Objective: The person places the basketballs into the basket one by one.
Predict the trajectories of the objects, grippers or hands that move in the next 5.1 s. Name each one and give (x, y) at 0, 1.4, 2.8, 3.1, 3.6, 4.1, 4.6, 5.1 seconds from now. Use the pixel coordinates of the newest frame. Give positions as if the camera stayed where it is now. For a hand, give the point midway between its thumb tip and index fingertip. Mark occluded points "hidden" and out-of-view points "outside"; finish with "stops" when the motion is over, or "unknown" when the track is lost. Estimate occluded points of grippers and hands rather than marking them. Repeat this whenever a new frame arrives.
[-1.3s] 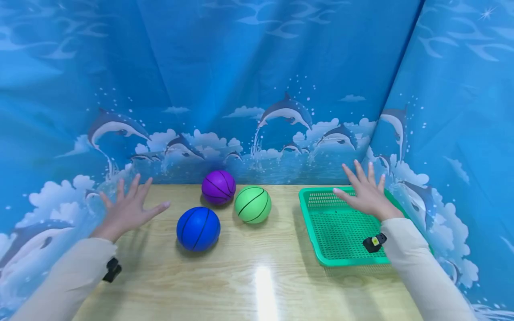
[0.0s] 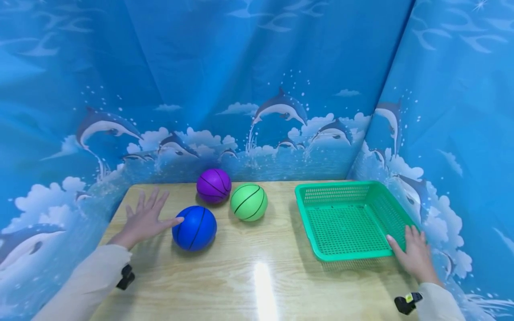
blue basketball: (194, 228) (198, 227) (195, 226) (198, 216) (226, 194) (286, 190) (332, 210) (338, 225)
left hand: (173, 205) (191, 222) (189, 220) (190, 211) (219, 190) (279, 185) (326, 205) (338, 224)

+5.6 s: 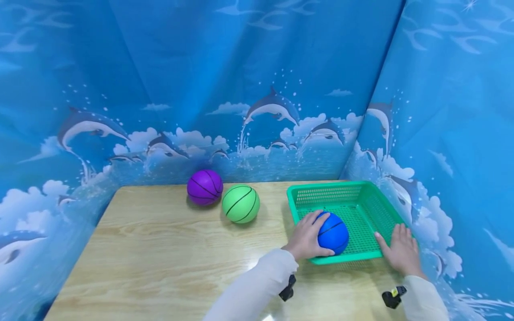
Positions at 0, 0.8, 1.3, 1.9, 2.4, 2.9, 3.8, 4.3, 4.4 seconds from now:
green basketball: (241, 204) (241, 204) (241, 204) (241, 204) (242, 204) (240, 204) (239, 203) (262, 186) (276, 184)
left hand: (332, 232) (328, 225) (307, 213) (263, 197) (243, 197) (238, 200) (237, 200) (257, 183) (270, 181)

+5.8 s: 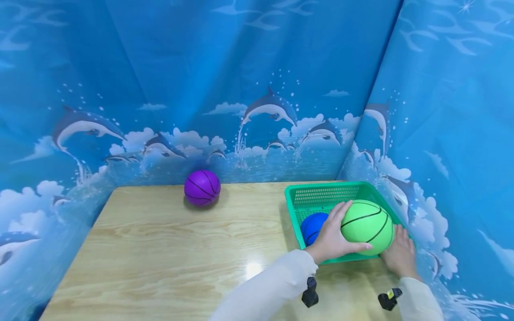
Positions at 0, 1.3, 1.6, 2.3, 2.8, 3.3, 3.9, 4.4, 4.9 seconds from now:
green basketball: (366, 227) (369, 224) (367, 211) (360, 226) stops
left hand: (360, 221) (363, 226) (348, 213) (330, 216) (319, 210) (268, 198) (213, 187) (201, 187) (201, 189)

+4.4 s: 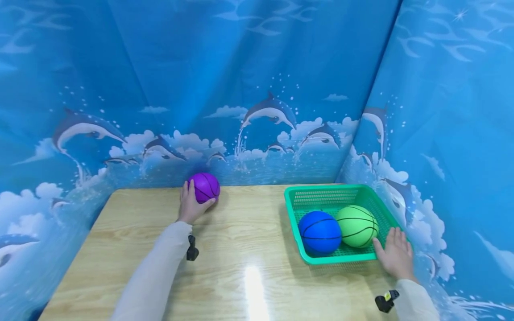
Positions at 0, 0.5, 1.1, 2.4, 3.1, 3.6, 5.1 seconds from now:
purple basketball: (204, 189) (206, 194) (207, 196) (253, 180) (315, 182) (325, 193) (336, 200)
left hand: (201, 189) (201, 191) (202, 194) (247, 179) (309, 178) (319, 189) (305, 204)

